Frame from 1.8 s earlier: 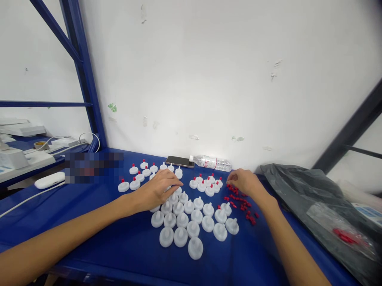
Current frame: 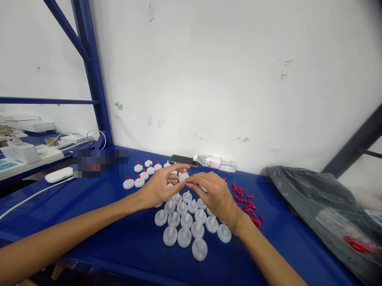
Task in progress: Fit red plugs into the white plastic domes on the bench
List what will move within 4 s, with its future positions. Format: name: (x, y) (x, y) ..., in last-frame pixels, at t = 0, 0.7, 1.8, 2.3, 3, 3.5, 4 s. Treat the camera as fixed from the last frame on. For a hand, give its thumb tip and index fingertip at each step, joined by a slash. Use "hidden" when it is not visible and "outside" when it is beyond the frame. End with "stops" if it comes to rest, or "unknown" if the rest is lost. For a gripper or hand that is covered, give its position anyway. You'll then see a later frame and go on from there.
white plastic dome: (183, 178) (186, 181) (224, 173) (221, 179) stops
left hand: (188, 182)/(191, 168) (190, 192)/(194, 178) (178, 178)/(182, 179) (175, 177)/(178, 177) (169, 170)/(169, 175) (168, 171)/(170, 176) (170, 167)/(173, 170)
right hand: (190, 185)/(185, 183) (189, 187)/(185, 187) (228, 171)/(226, 169) (236, 170)/(234, 173) (233, 182)/(235, 181) (230, 181)/(233, 182) (238, 176)/(232, 174)

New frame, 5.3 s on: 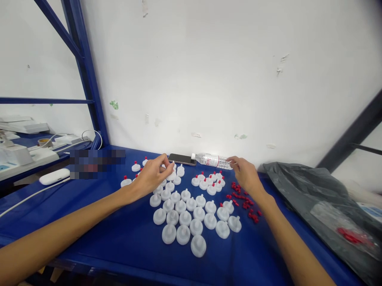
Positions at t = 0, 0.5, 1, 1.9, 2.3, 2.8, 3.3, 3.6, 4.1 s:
white plastic dome: (169, 169) (173, 170) (178, 172) (180, 175) (182, 172) (184, 176) (184, 177) (182, 173) (232, 158)
small red plug: (229, 162) (226, 160) (210, 167) (187, 178) (187, 167) hidden hidden hidden hidden
left hand: (175, 164)/(169, 170) (176, 164)/(171, 176) (182, 177)/(186, 165) (187, 182)/(186, 170) (186, 177)/(188, 165) (190, 184)/(191, 173) (188, 182)/(192, 172) (184, 170)/(191, 168) (179, 180)/(185, 180)
right hand: (233, 164)/(226, 162) (226, 160)/(226, 159) (212, 165)/(211, 162) (189, 181)/(190, 176) (188, 177)/(189, 169) (184, 185)/(182, 166) (183, 183)/(182, 169) (186, 180)/(180, 175) (230, 155)/(227, 158)

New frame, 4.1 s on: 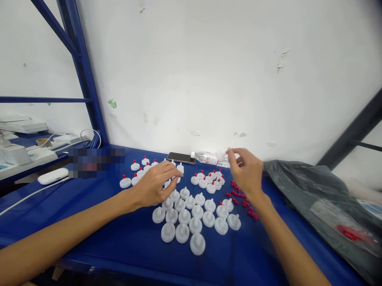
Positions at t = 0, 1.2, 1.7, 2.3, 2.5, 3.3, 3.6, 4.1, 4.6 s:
white plastic dome: (230, 156) (230, 176) stops
white plastic dome: hidden (176, 184) (176, 184) (177, 187) (178, 184) (176, 170) (176, 170) (181, 176) (181, 176)
small red plug: hidden hidden hidden hidden (229, 168) (215, 168) (202, 173) (191, 178) (190, 178)
left hand: (177, 178)/(184, 178) (177, 176)/(181, 179) (178, 180)/(179, 182) (180, 184)/(183, 185) (180, 181)/(181, 182) (177, 171)/(179, 174) (178, 175)/(184, 163) (183, 181)/(187, 174) (184, 181)/(186, 171)
right hand: (228, 153)/(226, 156) (235, 175)/(234, 176) (230, 183)/(232, 182) (229, 174)/(230, 176) (229, 169)/(230, 171) (217, 169)/(216, 170) (204, 175)/(202, 172) (191, 179)/(187, 178) (191, 179)/(187, 177)

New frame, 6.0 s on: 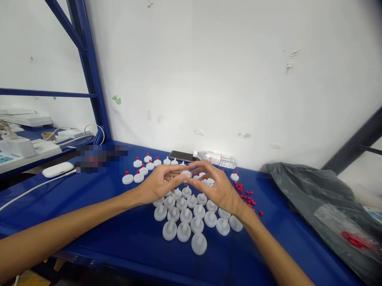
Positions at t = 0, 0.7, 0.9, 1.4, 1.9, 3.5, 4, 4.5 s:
white plastic dome: (186, 175) (254, 170) (246, 179) stops
white plastic dome: hidden hidden hidden hidden (175, 169) (174, 163) (179, 166) (184, 177)
small red plug: hidden hidden hidden hidden hidden hidden (229, 176) (200, 177)
left hand: (189, 176)/(194, 170) (181, 175)/(183, 180) (176, 168)/(179, 172) (176, 168)/(179, 171) (175, 166)/(180, 162) (180, 167)/(179, 161) (180, 170)/(186, 162) (186, 183)/(196, 173)
right hand: (190, 180)/(188, 169) (257, 165)/(257, 169) (250, 172)/(251, 177) (249, 169)/(249, 173) (236, 192)/(235, 190) (232, 186)/(231, 187) (230, 174)/(230, 176) (198, 178)/(198, 179)

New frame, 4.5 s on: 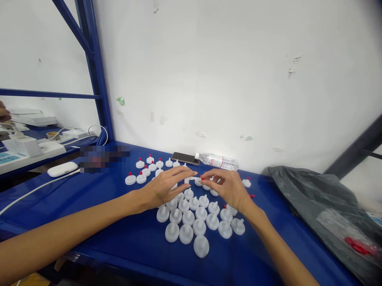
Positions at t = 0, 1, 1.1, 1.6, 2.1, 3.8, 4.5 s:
white plastic dome: (187, 179) (189, 174) (189, 172) (189, 180) (190, 179) (234, 192) (234, 192)
white plastic dome: (169, 164) (169, 164) (169, 164) (169, 164) (169, 164) hidden (174, 155)
small red plug: (203, 179) (198, 177) (197, 176) hidden hidden (235, 187) (235, 187)
left hand: (189, 185)/(199, 175) (192, 183)/(193, 164) (193, 180)/(193, 166) (197, 190)/(197, 175) (196, 188)/(197, 174) unknown
right hand: (201, 180)/(201, 181) (197, 178)/(197, 177) (198, 178)/(198, 176) (194, 186)/(189, 186) (195, 186)/(191, 186) (246, 189)/(243, 189) (240, 175)/(238, 176)

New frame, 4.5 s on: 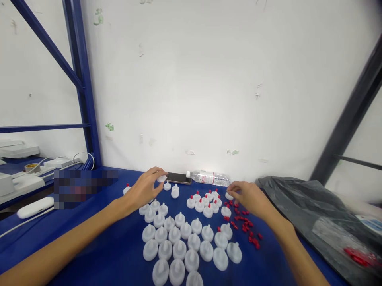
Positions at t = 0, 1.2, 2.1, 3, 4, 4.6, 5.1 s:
white plastic dome: (162, 178) (175, 203) (177, 204) (180, 202) hidden hidden (246, 207)
left hand: (165, 181)/(170, 175) (179, 209)/(185, 195) (185, 214)/(186, 190) (178, 202)/(185, 190) (170, 202)/(178, 194) (170, 200)/(178, 192) (179, 188)/(180, 189)
right hand: (231, 191)/(229, 193) (186, 201)/(184, 203) (180, 211)/(183, 193) (186, 201)/(181, 204) unknown

